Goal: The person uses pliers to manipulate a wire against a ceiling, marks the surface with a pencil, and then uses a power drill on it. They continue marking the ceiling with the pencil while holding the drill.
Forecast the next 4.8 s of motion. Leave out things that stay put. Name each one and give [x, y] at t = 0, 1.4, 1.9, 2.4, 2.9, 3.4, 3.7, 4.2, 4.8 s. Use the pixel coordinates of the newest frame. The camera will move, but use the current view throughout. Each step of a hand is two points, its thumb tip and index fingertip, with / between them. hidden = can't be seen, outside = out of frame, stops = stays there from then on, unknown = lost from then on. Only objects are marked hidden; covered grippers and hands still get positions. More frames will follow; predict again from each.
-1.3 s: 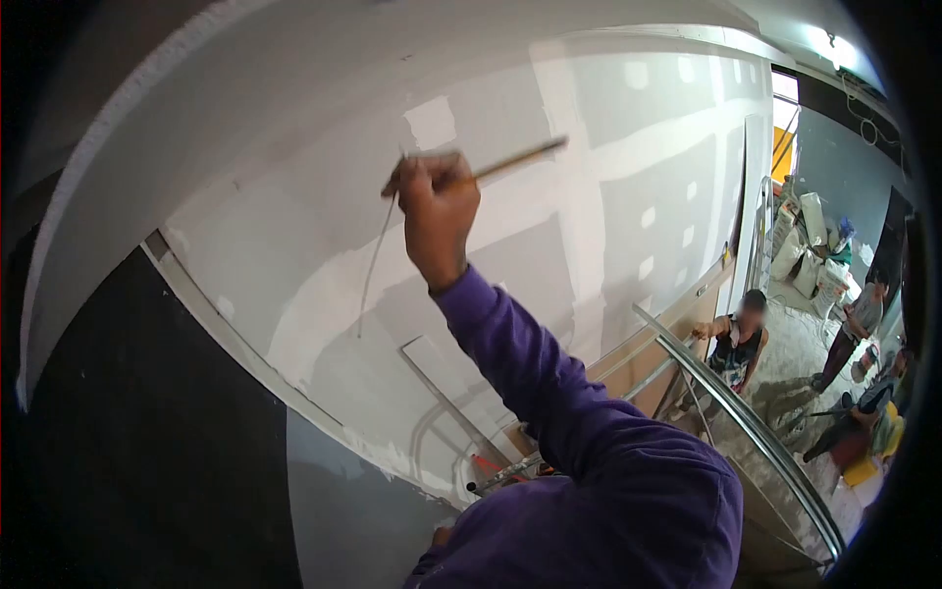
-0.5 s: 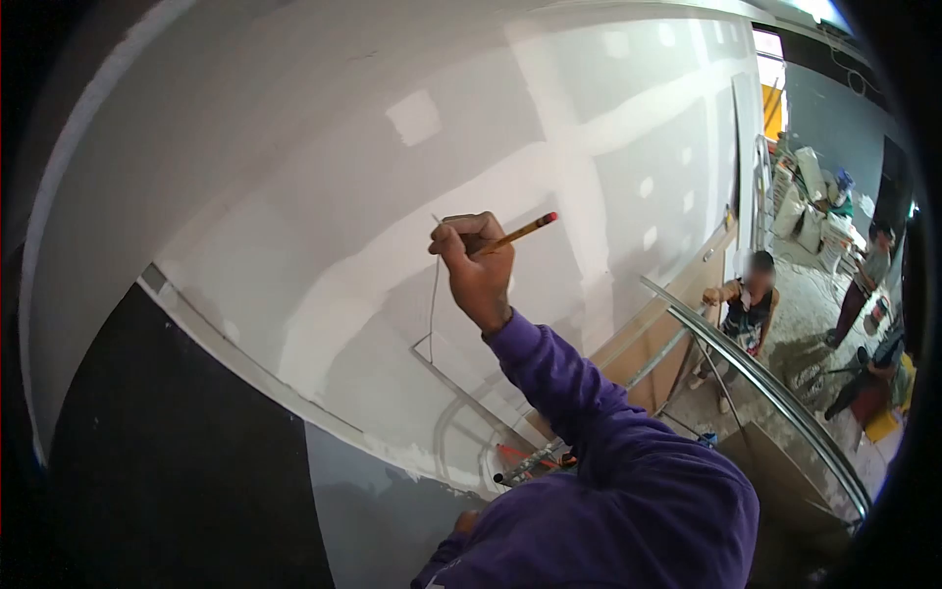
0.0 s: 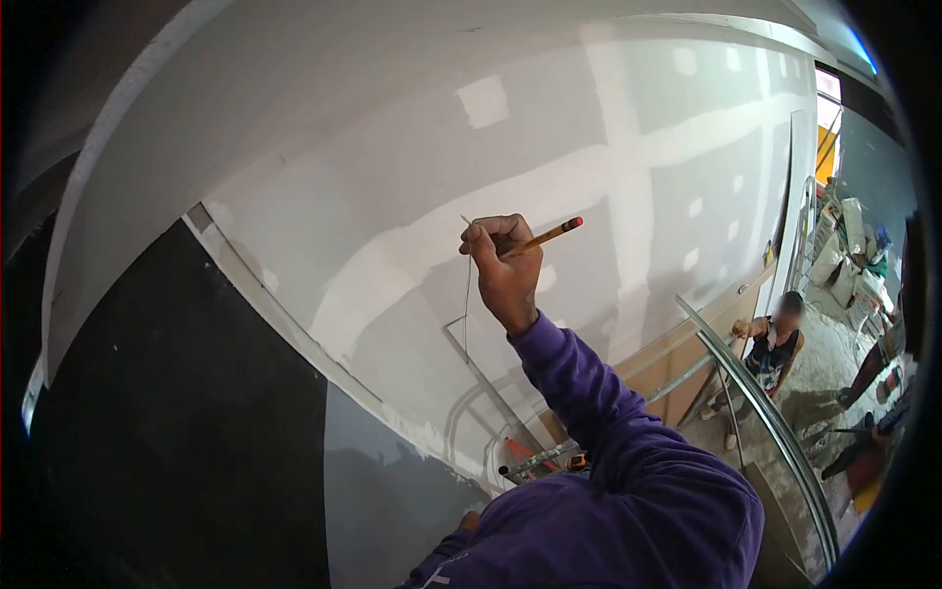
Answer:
yellow pencil: [536, 241] [698, 293] [701, 292] [683, 297] [634, 308] [641, 352] [645, 350] [631, 348] [667, 343]
thin metal wire: [468, 290] [669, 266] [672, 273] [683, 320] [690, 363] [694, 401] [656, 379] [597, 345] hidden
right hand: [474, 228]/[481, 231] [674, 268]/[671, 269] [674, 275]/[674, 277] [658, 286]/[658, 291] [631, 307]/[634, 306] [648, 361]/[651, 365] [641, 353]/[645, 353] [626, 352]/[631, 352] [661, 350]/[662, 352]

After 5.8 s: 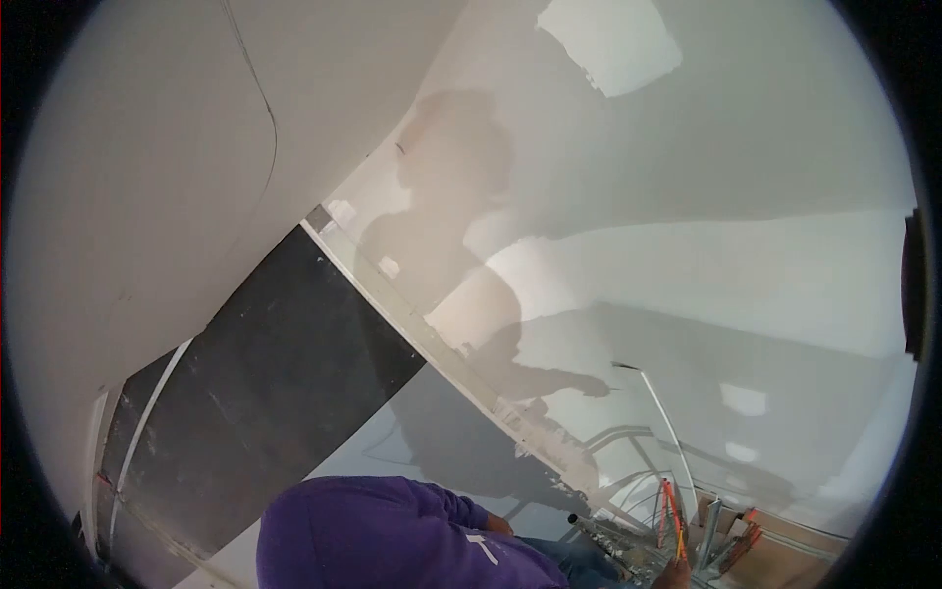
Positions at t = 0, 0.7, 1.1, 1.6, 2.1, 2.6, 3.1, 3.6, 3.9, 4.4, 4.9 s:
yellow pencil: [681, 543] [668, 584] outside outside hidden hidden hidden hidden hidden hidden hidden
orange power drill: outside outside outside outside outside outside outside outside outside outside [559, 553]
left hand: [505, 548]/[503, 543] [514, 550]/[512, 541] [577, 584]/[579, 580] outside outside outside outside outside outside outside [560, 572]/outside
right hand: [661, 570]/[668, 575] outside outside outside outside outside outside outside outside outside outside

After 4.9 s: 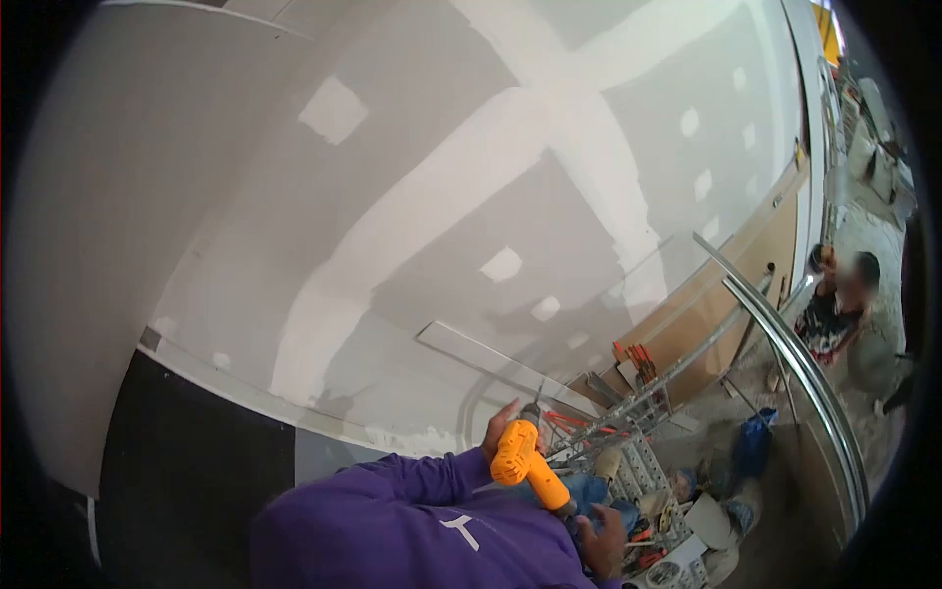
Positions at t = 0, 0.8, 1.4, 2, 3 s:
yellow pencil: hidden hidden [638, 422] [382, 89] [349, 37]
orange power drill: [524, 456] [486, 425] [440, 423] [427, 453] [436, 442]
left hand: [517, 400]/[539, 428] [480, 365]/[501, 370] [426, 363]/[444, 363] [397, 401]/[413, 393] [403, 393]/[419, 385]
right hand: [579, 526]/[595, 515] [599, 588]/outside [637, 429]/[635, 422] [407, 102]/[407, 111] [363, 48]/[364, 52]

